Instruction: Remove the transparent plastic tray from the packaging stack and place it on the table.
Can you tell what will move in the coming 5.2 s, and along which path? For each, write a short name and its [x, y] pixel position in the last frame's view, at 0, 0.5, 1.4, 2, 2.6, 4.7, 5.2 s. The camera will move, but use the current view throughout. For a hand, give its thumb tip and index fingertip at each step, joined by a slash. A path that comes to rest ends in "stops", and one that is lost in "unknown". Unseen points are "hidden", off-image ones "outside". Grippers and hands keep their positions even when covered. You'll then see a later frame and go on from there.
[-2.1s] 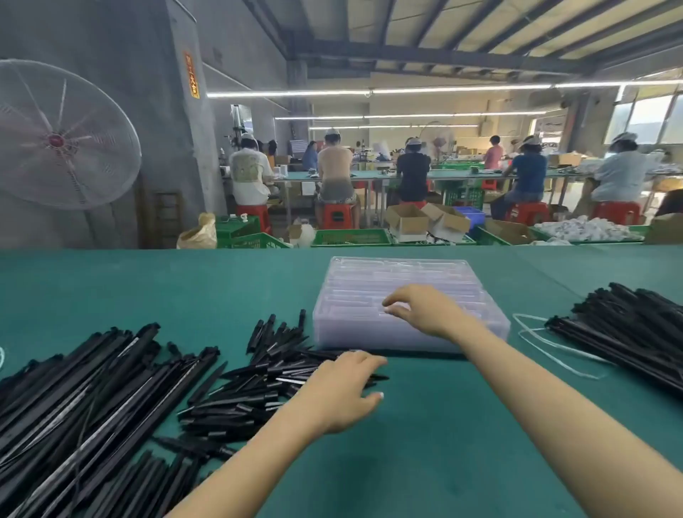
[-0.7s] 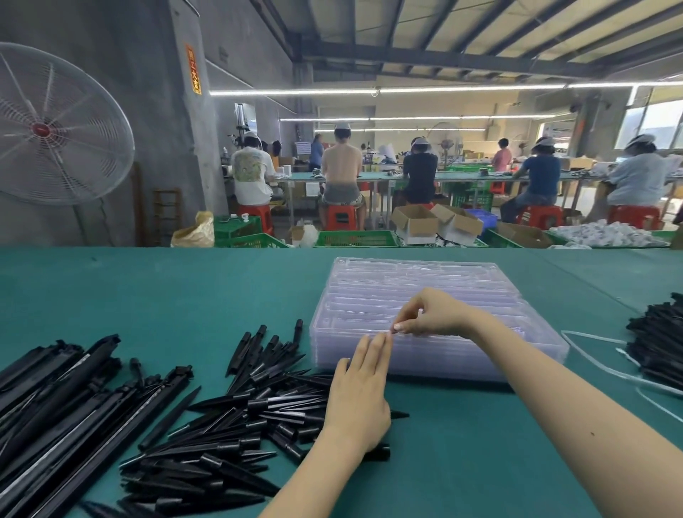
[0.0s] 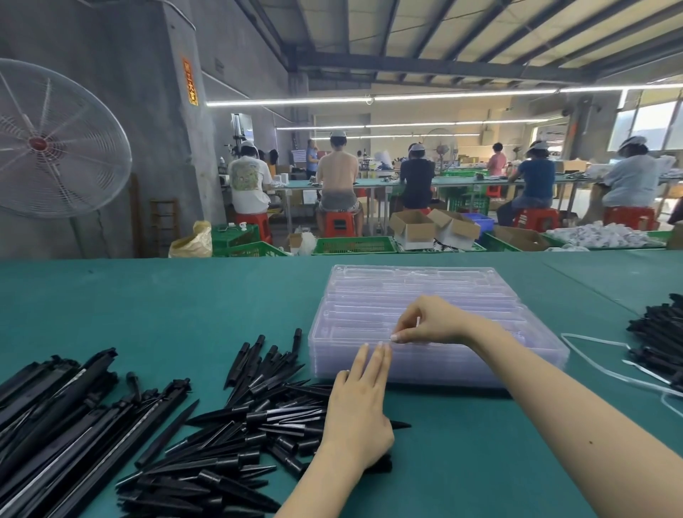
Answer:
clear plastic tray: [427, 305] [427, 305] [426, 303] [427, 304] [429, 298] [522, 119] [445, 386]
left hand: [377, 402]/[387, 339] [376, 403]/[387, 338] [379, 402]/[392, 335] [388, 389]/[387, 330] [382, 372]/[387, 333] [403, 324]/[394, 295] [366, 433]/[388, 434]
right hand: [389, 339]/[393, 342] [389, 336]/[392, 339] [392, 328]/[396, 333] [395, 320]/[393, 324] [397, 331]/[386, 315] [515, 107]/[512, 113] [390, 477]/[375, 461]

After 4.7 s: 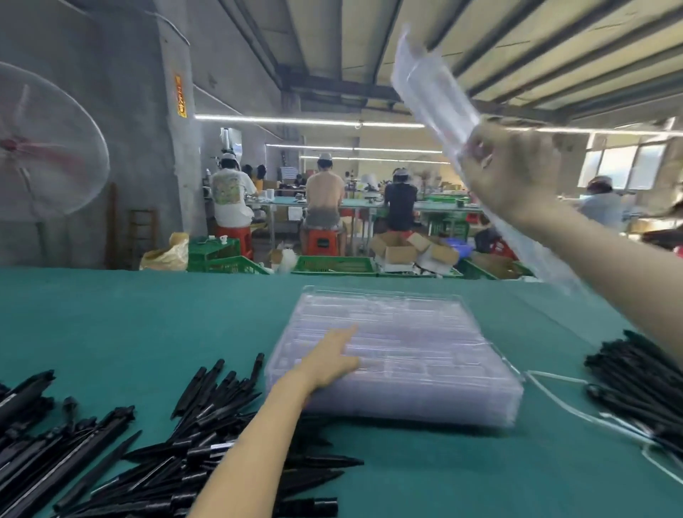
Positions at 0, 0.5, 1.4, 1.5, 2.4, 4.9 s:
clear plastic tray: [480, 160] [391, 425] [395, 466] [397, 462] [392, 479] hidden
left hand: [365, 353]/[359, 323] [305, 479]/[334, 476] outside outside outside/[320, 514] unknown
right hand: [472, 149]/[471, 154] outside/[313, 511] outside outside outside unknown

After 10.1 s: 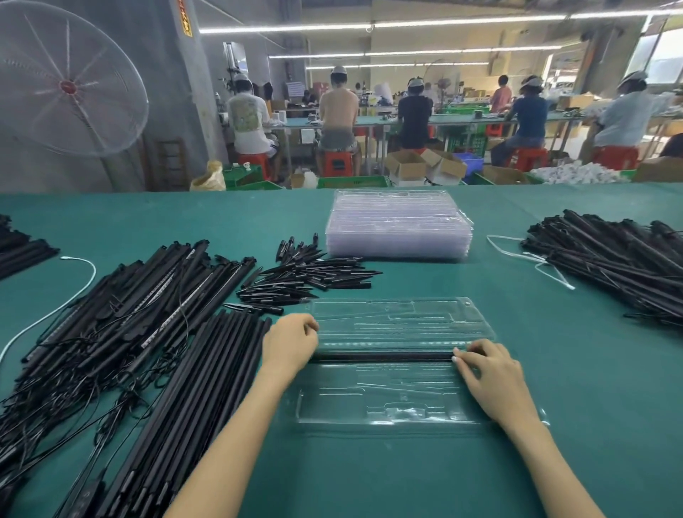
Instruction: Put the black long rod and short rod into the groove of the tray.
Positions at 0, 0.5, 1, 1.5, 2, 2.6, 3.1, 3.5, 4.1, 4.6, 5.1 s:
short black pointed rod: hidden hidden hidden [423, 341] [439, 357] [438, 382] stops
left hand: [303, 327]/[316, 326] [287, 293]/[301, 273] [295, 281]/[307, 267] [424, 341]/[426, 334] [439, 358]/[442, 330] [435, 375]/[445, 364] [423, 394]/[428, 363] [422, 395]/[425, 363] [337, 331]/[343, 307] [200, 309]/[187, 294] [173, 300]/[155, 302]
right hand: [459, 364]/[456, 359] [463, 370]/[458, 359] [454, 343]/[457, 355] [475, 356]/[463, 343] [454, 381]/[453, 375] [475, 369]/[470, 374] [471, 365]/[465, 389] [465, 370]/[465, 392] [470, 365]/[457, 370] [460, 354]/[460, 380] [306, 337]/[300, 329]

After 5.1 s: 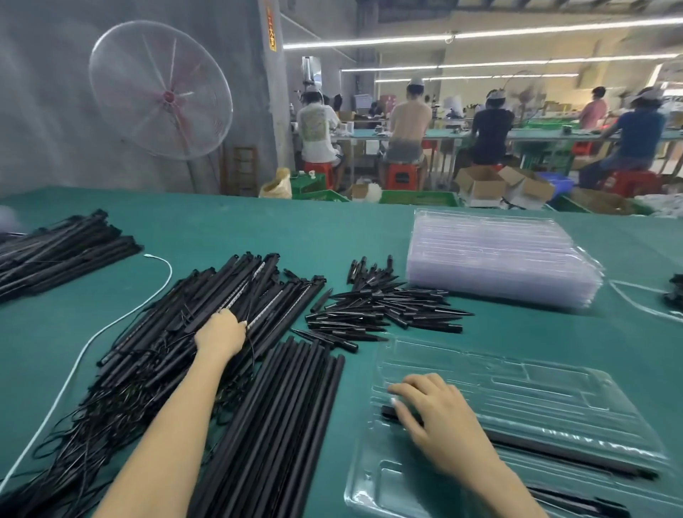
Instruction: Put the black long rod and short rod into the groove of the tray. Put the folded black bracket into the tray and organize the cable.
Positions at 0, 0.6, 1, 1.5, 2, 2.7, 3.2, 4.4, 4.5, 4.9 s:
folded black bracket with cable: [229, 315] [290, 286] [382, 319] [460, 332] [457, 331] [422, 337] [517, 432] [533, 442] [534, 436] [521, 461]
left hand: [241, 318]/[223, 317] [289, 312]/[281, 325] [350, 362]/[338, 348] [384, 321]/[376, 329] [442, 278]/[473, 306] [384, 296]/[405, 300] [513, 416]/[477, 387] [400, 411]/[403, 394] [402, 416]/[405, 399] [372, 435]/[395, 430]
right hand: [391, 396]/[382, 382] [301, 329]/[317, 309] [379, 305]/[381, 299] [452, 310]/[445, 304] [477, 397]/[464, 422] [627, 444]/[622, 437] [654, 466]/[682, 477] outside/[675, 464] outside outside/[646, 493]

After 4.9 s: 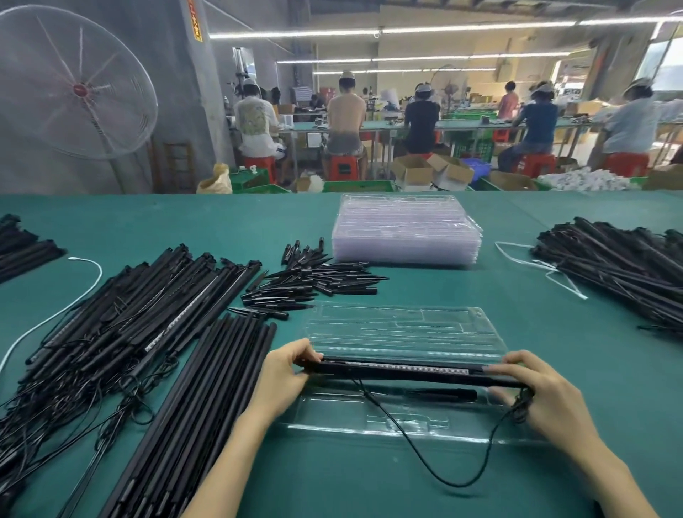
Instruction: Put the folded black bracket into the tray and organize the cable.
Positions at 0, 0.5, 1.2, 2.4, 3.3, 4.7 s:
folded black bracket with cable: [406, 372] [392, 342] [415, 369] [416, 401] [397, 321] [400, 373]
left hand: [298, 377]/[313, 367] [306, 367]/[301, 359] [307, 373]/[313, 363] [347, 402]/[335, 376] [346, 366]/[319, 357] [306, 382]/[312, 357]
right hand: [487, 394]/[484, 377] [552, 445]/[536, 430] [558, 328]/[544, 341] [538, 343]/[525, 340] [551, 342]/[535, 346] [554, 342]/[526, 336]

